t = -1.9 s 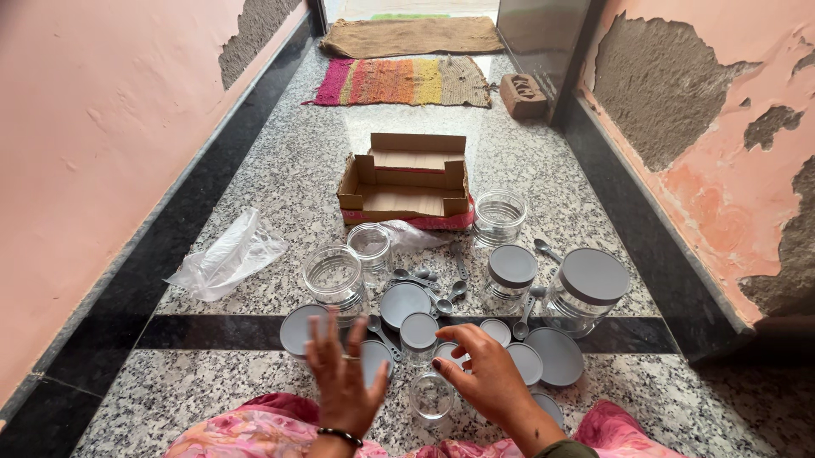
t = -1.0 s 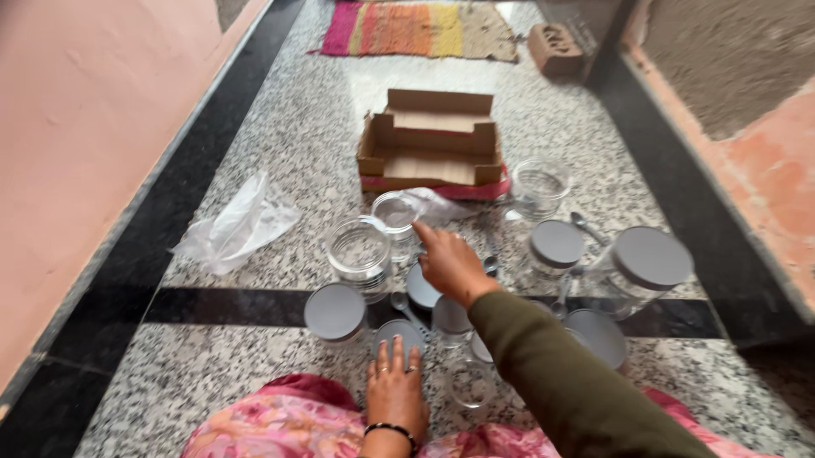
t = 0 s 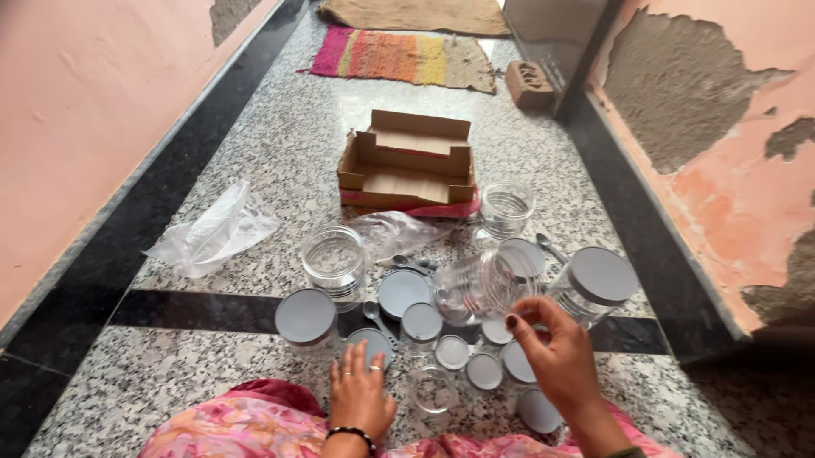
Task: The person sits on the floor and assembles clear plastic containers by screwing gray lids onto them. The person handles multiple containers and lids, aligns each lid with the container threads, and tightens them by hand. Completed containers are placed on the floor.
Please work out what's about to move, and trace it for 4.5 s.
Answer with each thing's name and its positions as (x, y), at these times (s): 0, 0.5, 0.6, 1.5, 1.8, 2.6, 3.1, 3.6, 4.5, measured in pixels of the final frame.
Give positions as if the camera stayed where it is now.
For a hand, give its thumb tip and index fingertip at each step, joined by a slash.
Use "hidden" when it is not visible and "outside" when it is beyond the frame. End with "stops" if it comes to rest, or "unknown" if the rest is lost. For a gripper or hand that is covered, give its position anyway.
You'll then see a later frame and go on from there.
medium clear plastic jar: (484, 285) (432, 320) (433, 329) (425, 337) (383, 333) (401, 332) (372, 338) stops
small clear plastic jar: (433, 392) (433, 392) (433, 392) (433, 392) (433, 392) (433, 392) (433, 392) (433, 392) (422, 408)
small gray lid: (539, 411) (540, 409) (540, 408) (543, 405) (554, 390) (447, 350) (435, 389) (432, 393) (430, 398)
left hand: (385, 397)/(379, 350) (372, 315)/(375, 313) (379, 320)/(394, 316) (373, 333)/(388, 331) (335, 334)/(351, 330) (408, 365)/(375, 323) (394, 372)/(342, 324) (387, 368)/(334, 326) (393, 376)/(372, 367)
right hand: (510, 319)/(512, 314) (474, 334)/(472, 337) (474, 338)/(469, 338) (532, 398)/(558, 366) (538, 373)/(562, 352) (460, 348)/(446, 315) (441, 408)/(428, 358) (440, 417)/(420, 362) (436, 419)/(416, 371)

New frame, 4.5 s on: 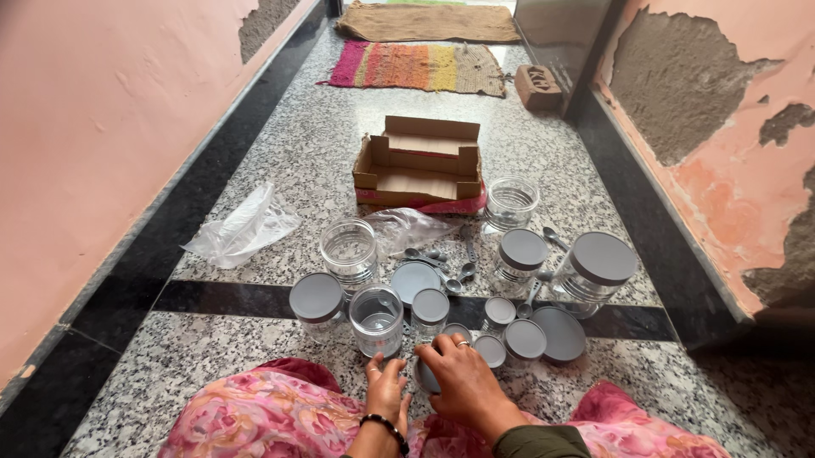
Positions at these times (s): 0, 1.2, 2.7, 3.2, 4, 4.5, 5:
small clear plastic jar: (425, 385) (431, 352) (418, 353) (417, 353) (415, 351) stops
small gray lid: (432, 374) (461, 342) (443, 350) (441, 350) (442, 347) stops
left hand: (400, 361)/(381, 355) (394, 330)/(403, 332) (390, 329)/(396, 328) (389, 330)/(395, 329) (388, 324)/(397, 326) (391, 321)/(396, 324) (395, 319)/(394, 323)
right hand: (439, 395)/(420, 351) (463, 377)/(445, 314) (444, 365)/(441, 321) (443, 368)/(441, 322) (434, 347)/(450, 327) (432, 349)/(442, 318) (440, 342)/(438, 316)

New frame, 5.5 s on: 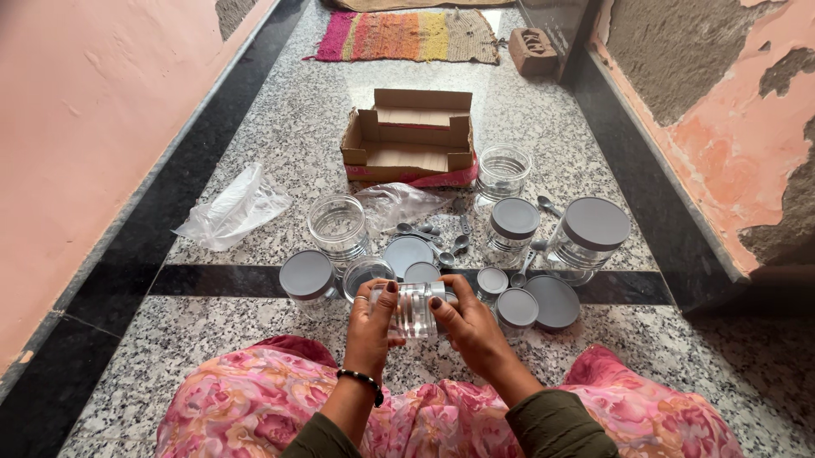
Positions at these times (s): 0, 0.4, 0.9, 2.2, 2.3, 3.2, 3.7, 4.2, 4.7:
medium clear plastic jar: (367, 280) (367, 280) (371, 287) (372, 288) (372, 288) (374, 285) (372, 286) (397, 322) (414, 316)
small clear plastic jar: (410, 310) (435, 280) (461, 256) hidden hidden hidden (466, 272) stops
small gray lid: (444, 309) (476, 274) (473, 247) (468, 258) stops
large gray lid: (407, 256) (407, 256) (407, 256) (407, 256) (403, 253) (403, 252) (413, 204) (496, 266) (514, 255)
left hand: (389, 284)/(391, 284) (386, 292)/(372, 283) (394, 313)/(375, 287) (382, 317)/(367, 300) (383, 315)/(366, 297) (385, 314)/(367, 299) (389, 306)/(367, 300) (413, 350)/(392, 342) (428, 344)/(410, 334)
right hand: (434, 300)/(434, 288) (461, 284)/(467, 255) (469, 266)/(478, 231) (395, 249)/(396, 235) (395, 255)/(398, 249) (400, 267)/(392, 239) (422, 196)/(420, 178) (526, 258)/(502, 236) (541, 250)/(519, 227)

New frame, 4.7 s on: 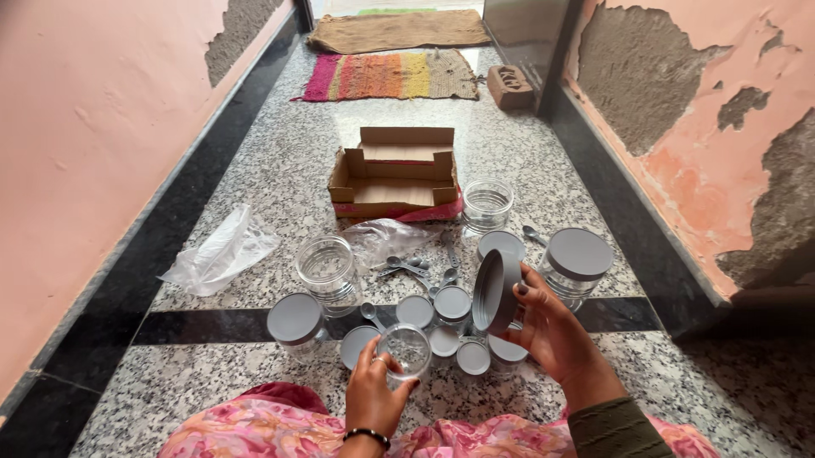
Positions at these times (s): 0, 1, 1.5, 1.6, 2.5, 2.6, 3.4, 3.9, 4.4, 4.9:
medium clear plastic jar: (402, 355) (412, 333) (412, 333) (412, 333) (412, 333) (412, 333) (412, 333) hidden hidden hidden
large gray lid: (495, 293) (532, 271) (529, 270) (529, 271) (513, 277) (509, 279) (492, 301) (477, 328) (458, 318) (477, 317)
large clear plastic jar: (330, 275) (330, 275) (330, 275) (330, 275) (333, 274) (328, 268) (431, 278) (427, 318) (416, 343) (413, 325)
left hand: (417, 383)/(399, 374) (493, 403)/(510, 376) (495, 386)/(508, 352) (495, 381)/(507, 346) (330, 289)/(323, 284) (329, 284)/(319, 279) (433, 319)/(389, 254) (447, 375)/(377, 288) (420, 390)/(413, 297) (415, 350)/(365, 282)
right hand: (520, 287)/(500, 263) (563, 270)/(536, 253) (559, 269)/(533, 252) (559, 270)/(531, 251) (541, 275)/(517, 252) (537, 277)/(513, 256) (523, 284)/(472, 280) (489, 306)/(467, 309) (457, 327)/(458, 271) (467, 318)/(476, 278)

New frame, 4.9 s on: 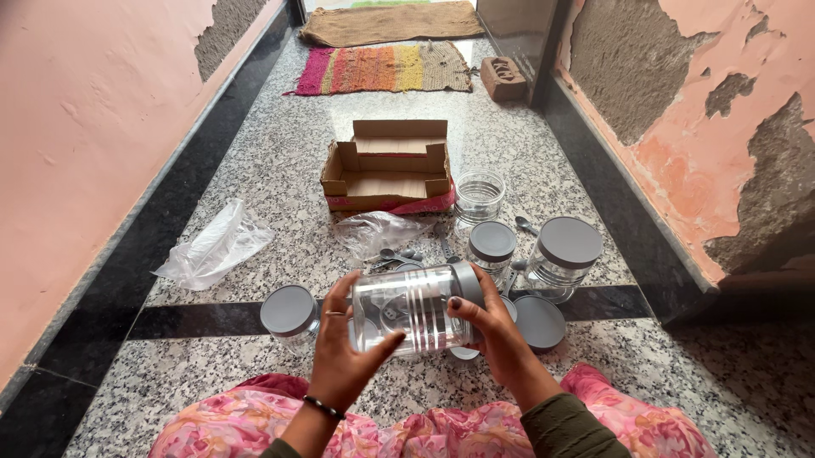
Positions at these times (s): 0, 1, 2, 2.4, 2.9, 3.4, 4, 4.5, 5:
large gray lid: (469, 304) (459, 310) (465, 325) (445, 312) (461, 330) (447, 324) (449, 331) stops
large clear plastic jar: (405, 313) (398, 323) (405, 328) (393, 329) (403, 331) (388, 330) stops
left hand: (407, 337)/(356, 271) (350, 299)/(373, 300) (368, 314)/(360, 288) (343, 310)/(363, 304) (365, 322)/(352, 288) (339, 312)/(349, 298) stops
right hand: (458, 305)/(468, 266) (448, 329)/(455, 258) (462, 301)/(456, 278) (434, 327)/(438, 262) (465, 296)/(450, 288) (451, 340)/(448, 278) (463, 343)/(449, 278) (460, 345)/(451, 276) (456, 341)/(450, 283)

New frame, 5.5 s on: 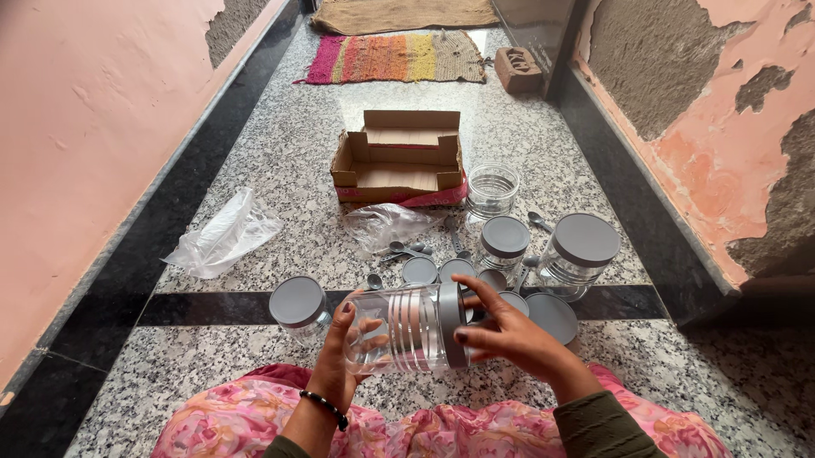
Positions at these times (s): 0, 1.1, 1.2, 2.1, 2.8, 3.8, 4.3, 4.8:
large gray lid: (453, 324) (456, 334) (452, 331) (453, 332) (443, 307) (341, 228) (334, 231) (334, 231)
large clear plastic jar: (396, 329) (398, 336) (394, 334) (396, 335) (384, 325) (347, 256) stops
left hand: (347, 309)/(357, 294) (352, 313)/(360, 295) (349, 311)/(358, 295) (350, 315)/(359, 299) (446, 364)/(431, 267) (366, 253)/(327, 231) (379, 266)/(357, 229) (384, 353)/(373, 308)
right hand: (469, 332)/(461, 280) (464, 297)/(457, 317) (476, 326)/(467, 279) (461, 323)/(464, 288) (437, 338)/(449, 265) (456, 282)/(461, 255) (462, 281)/(467, 255) (493, 273)/(496, 257)

